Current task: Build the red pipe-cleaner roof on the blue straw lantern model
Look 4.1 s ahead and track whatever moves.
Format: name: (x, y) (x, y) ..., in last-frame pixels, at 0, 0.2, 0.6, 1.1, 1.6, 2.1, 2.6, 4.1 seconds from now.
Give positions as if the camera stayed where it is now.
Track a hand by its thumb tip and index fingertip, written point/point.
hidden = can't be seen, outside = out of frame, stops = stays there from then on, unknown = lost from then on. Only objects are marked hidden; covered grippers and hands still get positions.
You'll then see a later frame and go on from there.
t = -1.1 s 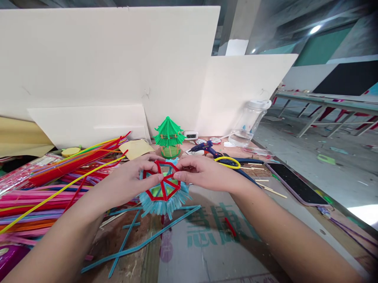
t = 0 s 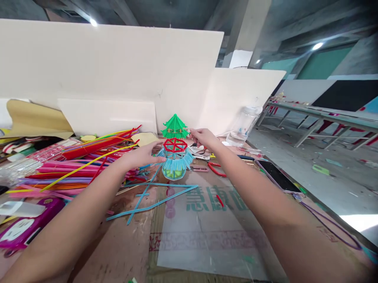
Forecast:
blue straw lantern model with red top frame: (175, 160) (175, 160) (176, 162) (184, 165) (183, 164) (182, 168) (182, 168) (180, 172)
left hand: (168, 160)/(168, 144) (166, 166)/(162, 147) (174, 162)/(159, 148) (166, 162)/(166, 158) (177, 175)/(175, 181) (171, 168)/(175, 158) (174, 171)/(178, 162) (179, 176)/(179, 165)
right hand: (187, 128)/(189, 139) (197, 138)/(196, 145) (200, 180)/(197, 170) (193, 175)/(192, 177) (194, 173)/(192, 179) (193, 177)/(195, 184) (192, 177)/(194, 184) (196, 180)/(192, 185)

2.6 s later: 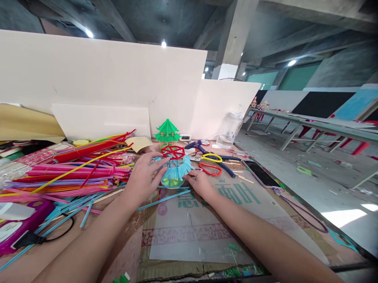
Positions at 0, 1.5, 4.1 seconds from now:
left hand: (165, 168)/(170, 160) (170, 172)/(170, 162) (180, 181)/(175, 168)

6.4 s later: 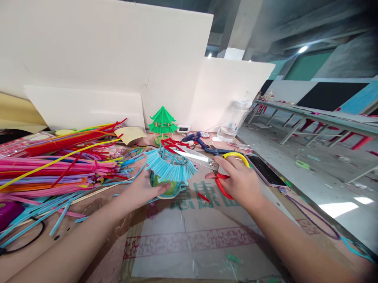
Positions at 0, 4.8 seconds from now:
blue straw lantern model with red top frame: (170, 168) (149, 155)
left hand: (173, 183)/(168, 167) (209, 276)/(215, 224)
right hand: (211, 170)/(214, 160) (213, 157)/(212, 155)

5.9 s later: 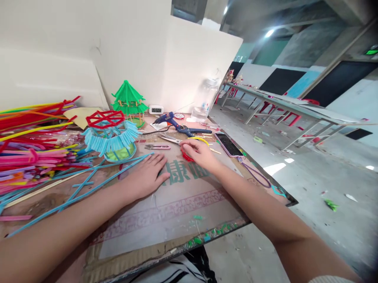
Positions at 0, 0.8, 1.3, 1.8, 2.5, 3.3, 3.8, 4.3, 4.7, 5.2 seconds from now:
blue straw lantern model with red top frame: (112, 137) (112, 137) (112, 137) (112, 137) (112, 137) (138, 137) stops
long red pipe cleaner: hidden outside outside outside outside outside hidden hidden hidden (57, 115)
long yellow pipe cleaner: (35, 130) (35, 130) (35, 130) (35, 130) (35, 130) (35, 130) (35, 130) (18, 120) (4, 112) outside
left hand: (171, 174)/(168, 159) (173, 210)/(179, 218) (188, 191)/(187, 180) (140, 172)/(138, 181) (117, 159)/(110, 147) (89, 149)/(101, 147) (64, 138)/(67, 134) unknown
right hand: (184, 145)/(179, 146) (186, 157)/(177, 156) (187, 147)/(179, 148) (181, 153)/(176, 151) (158, 145)/(150, 143) (166, 142)/(162, 139) (175, 151)/(172, 147) (188, 140)/(185, 140) (185, 145)/(184, 143) (185, 145)/(184, 143)

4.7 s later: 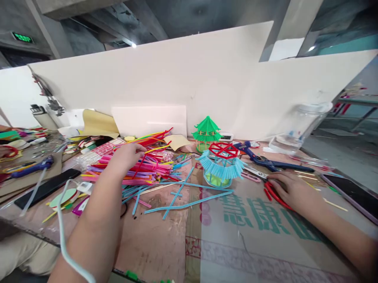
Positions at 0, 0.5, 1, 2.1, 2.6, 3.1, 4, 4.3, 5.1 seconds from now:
blue straw lantern model with red top frame: (221, 165) (221, 165) (221, 165) (221, 165) (221, 165) (221, 165) (225, 167) (229, 175) (225, 176)
long red pipe cleaner: hidden (176, 144) (193, 123) (259, 146) (250, 140) (240, 129) (260, 136) (258, 143) (283, 204)
long yellow pipe cleaner: (163, 147) (170, 142) (182, 148) stops
left hand: (142, 153)/(143, 154) (160, 160)/(151, 168) (189, 162)/(184, 171) (239, 155)/(225, 168) (214, 149)/(200, 160) unknown
right hand: (270, 182)/(267, 180) (270, 182)/(267, 180) (279, 177)/(274, 173) (302, 145)/(275, 139) (326, 134)/(297, 133) (322, 133)/(302, 124) (285, 139)/(277, 141) (277, 144)/(267, 145) (264, 157)/(265, 162)

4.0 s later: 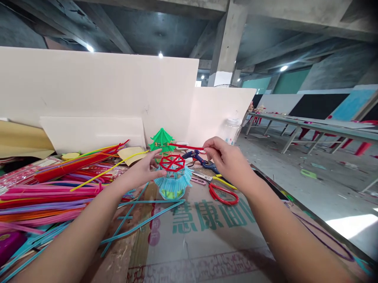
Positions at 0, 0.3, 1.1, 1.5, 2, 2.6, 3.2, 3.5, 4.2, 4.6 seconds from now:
blue straw lantern model with red top frame: (173, 177) (176, 184) (173, 186) (174, 186) (174, 189) (167, 185) stops
long red pipe cleaner: (192, 147) (191, 153) (209, 204) stops
blue hot glue gun: (193, 155) (193, 155) (193, 155) (193, 155) (199, 148) (203, 146) (194, 163) stops
left hand: (167, 172)/(162, 150) (167, 175)/(164, 156) (163, 173)/(164, 174) (164, 174)/(164, 174) (164, 175)/(166, 175) (162, 169)/(163, 170) stops
right hand: (206, 149)/(203, 150) (202, 153)/(197, 154) (203, 163)/(205, 166) (197, 159)/(201, 154) (197, 153)/(199, 153) (195, 158)/(195, 160) (185, 173)/(183, 162) (186, 174)/(182, 161) (184, 175)/(184, 164) (186, 175)/(185, 162)

